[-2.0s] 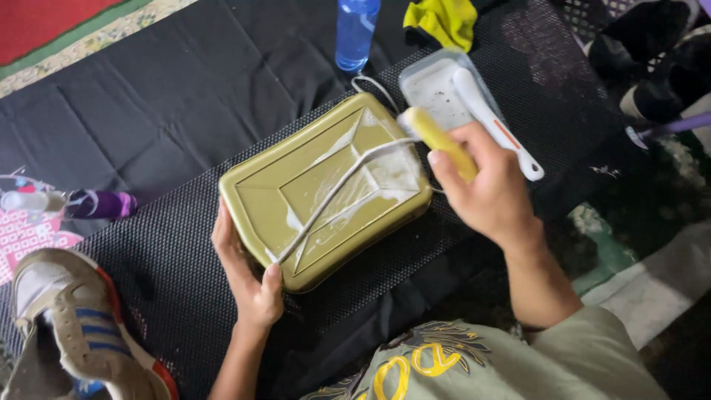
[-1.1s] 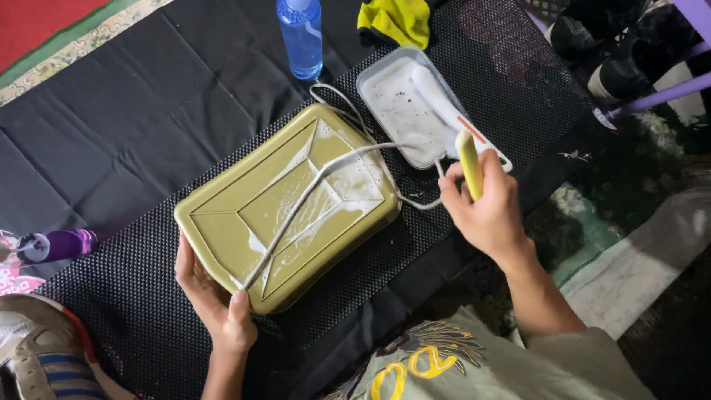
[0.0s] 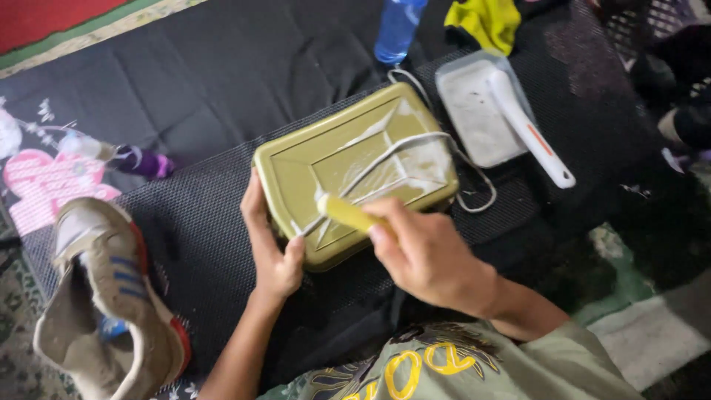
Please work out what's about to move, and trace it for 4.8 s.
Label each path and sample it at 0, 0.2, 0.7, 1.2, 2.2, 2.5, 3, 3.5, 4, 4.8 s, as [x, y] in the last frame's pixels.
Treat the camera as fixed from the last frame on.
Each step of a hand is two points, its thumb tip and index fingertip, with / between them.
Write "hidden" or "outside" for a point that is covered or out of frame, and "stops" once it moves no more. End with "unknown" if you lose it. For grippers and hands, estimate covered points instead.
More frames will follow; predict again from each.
yellow-handled scrub brush: [353, 217] [356, 206] [393, 177] [398, 165] [346, 189] [369, 165] [387, 157] stops
white shoelace: [411, 139] [406, 139] [409, 143] [401, 144] [409, 132] [330, 195] [333, 192] [360, 180] [360, 183] [356, 186]
left hand: [302, 241]/[255, 175] [300, 240]/[249, 180] [298, 239]/[249, 177] [297, 241]/[247, 179] [291, 239]/[248, 175] [276, 238]/[246, 179] [282, 243]/[265, 214] [279, 232]/[280, 235] [273, 231]/[283, 237] [276, 238]/[244, 183]
right hand: [377, 232]/[365, 216] [369, 217]/[369, 210] [398, 194]/[400, 188] [404, 172]/[405, 161] [363, 190]/[355, 179] [388, 168]/[373, 159] [408, 158]/[390, 150] [406, 161]/[386, 151] [411, 165]/[395, 150] [411, 164]/[397, 156]

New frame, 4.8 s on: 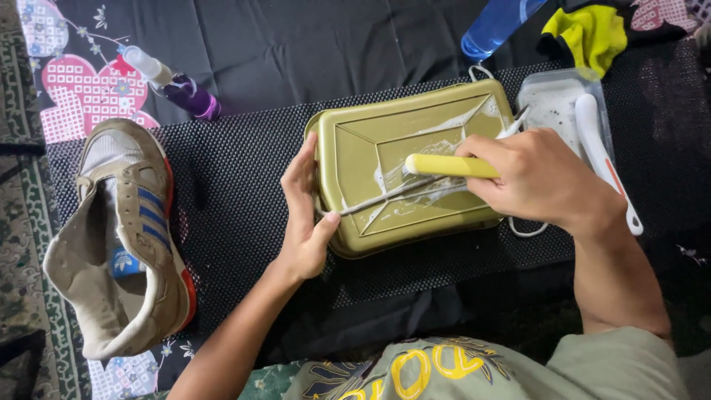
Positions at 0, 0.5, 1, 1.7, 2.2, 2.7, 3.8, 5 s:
yellow-handled scrub brush: [451, 166] [373, 229] [408, 202] [384, 212] [413, 205] [548, 126] [343, 223] [433, 173]
white shoelace: [428, 182] [486, 156] [486, 156] [494, 148] [501, 142] [509, 137] [477, 147] [476, 144]
left hand: [331, 215]/[307, 148] [333, 213]/[314, 148] [333, 217]/[314, 148] [338, 214]/[313, 147] [342, 214]/[315, 147] [345, 216]/[315, 146] [311, 220]/[294, 159] [314, 216]/[294, 158]
right hand: [478, 175]/[467, 163] [384, 241]/[369, 220] [418, 222]/[409, 193] [398, 230]/[385, 205] [424, 225]/[414, 201] [552, 141]/[557, 120] [359, 242]/[341, 212] [444, 199]/[440, 174]

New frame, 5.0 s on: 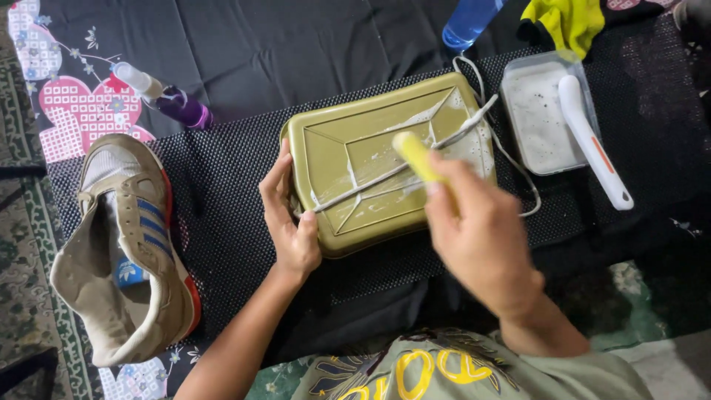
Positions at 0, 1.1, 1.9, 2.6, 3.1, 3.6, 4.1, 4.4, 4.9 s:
yellow-handled scrub brush: [422, 162] [349, 214] [339, 217] [441, 158] [407, 166] [392, 174] [378, 184] [451, 157] [394, 189]
right hand: [435, 187]/[429, 163] [367, 231]/[351, 209] [353, 232]/[337, 210] [453, 176]/[449, 156] [424, 186]/[413, 160] [409, 193]/[408, 196] [392, 203]/[378, 180] [463, 177]/[459, 164] [408, 205]/[398, 184]

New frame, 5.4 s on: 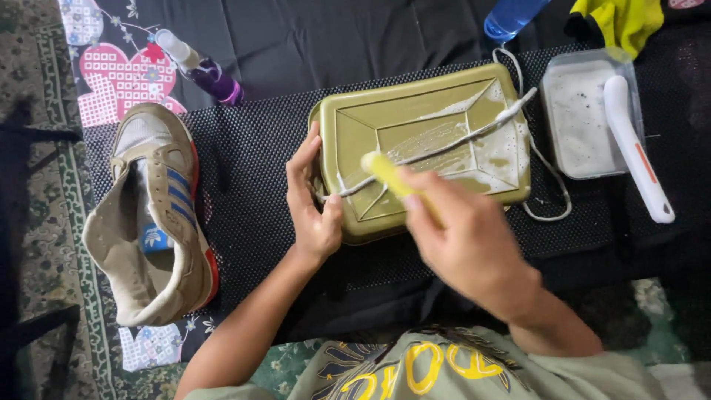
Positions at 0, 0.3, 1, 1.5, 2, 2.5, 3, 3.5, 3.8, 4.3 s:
yellow-handled scrub brush: [396, 181] [454, 160] [423, 176] [451, 159] [504, 145] [504, 141] [482, 141] [465, 138] [402, 178] [483, 146]
white shoelace: [503, 117] [507, 115] [512, 114] [514, 111] [518, 107] [521, 104] [513, 109] [509, 108] [508, 109] [515, 108]
right hand: [409, 200]/[398, 175] [464, 180]/[460, 162] [435, 188]/[426, 171] [465, 176]/[455, 159] [512, 159]/[514, 148] [511, 161]/[512, 146] [490, 162]/[490, 142] [474, 155]/[473, 135] [413, 194]/[406, 179] [493, 163]/[489, 158]

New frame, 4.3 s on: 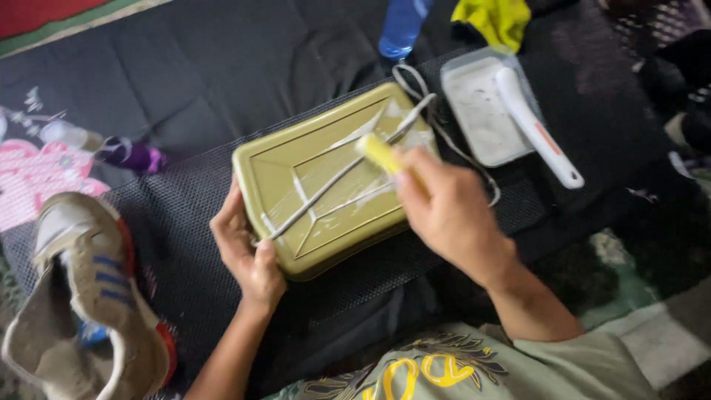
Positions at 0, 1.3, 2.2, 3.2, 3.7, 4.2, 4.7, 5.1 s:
yellow-handled scrub brush: [390, 161] [573, 94] [519, 123] [328, 208] [356, 182] [387, 162] [365, 181] [400, 160]
white shoelace: [408, 121] [416, 123] [411, 125] [405, 128] [408, 122] [406, 124] [399, 124] [394, 129]
left hand: [265, 242]/[237, 191] [268, 235]/[238, 197] [265, 240]/[234, 191] [263, 235]/[238, 187] [264, 235]/[238, 188] [263, 240]/[238, 189] [263, 234]/[235, 187] [256, 239]/[246, 212]
right hand: [403, 175]/[399, 170] [588, 105]/[588, 97] [530, 139]/[536, 125] [344, 221]/[334, 208] [373, 197]/[368, 190] [400, 174]/[394, 160] [373, 190]/[379, 188] [409, 166]/[406, 154]

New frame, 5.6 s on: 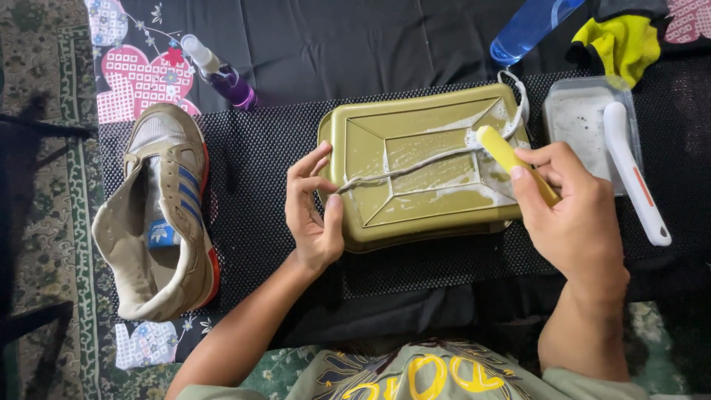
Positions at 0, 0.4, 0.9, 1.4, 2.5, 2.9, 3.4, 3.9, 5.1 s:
yellow-handled scrub brush: [512, 162] [486, 173] [431, 181] [380, 195] [476, 164] [404, 183] [365, 199] [374, 208] [439, 166]
white shoelace: [510, 131] [511, 138] [509, 139] [509, 140] [509, 140] [507, 138] [505, 139] [508, 148] [509, 138]
left hand: [332, 194]/[333, 189] [340, 197]/[326, 168] [352, 183]/[328, 141] [352, 184]/[329, 142] [352, 184]/[328, 143] [352, 184]/[327, 142] [329, 192]/[327, 145] [323, 191]/[328, 145] [359, 192]/[328, 141]
right hand: [519, 172]/[520, 159] [496, 184]/[496, 166] [442, 199]/[440, 184] [391, 214]/[386, 197] [482, 183]/[488, 173] [415, 201]/[413, 184] [380, 218]/[374, 198] [386, 223]/[382, 209] [447, 188]/[448, 176]

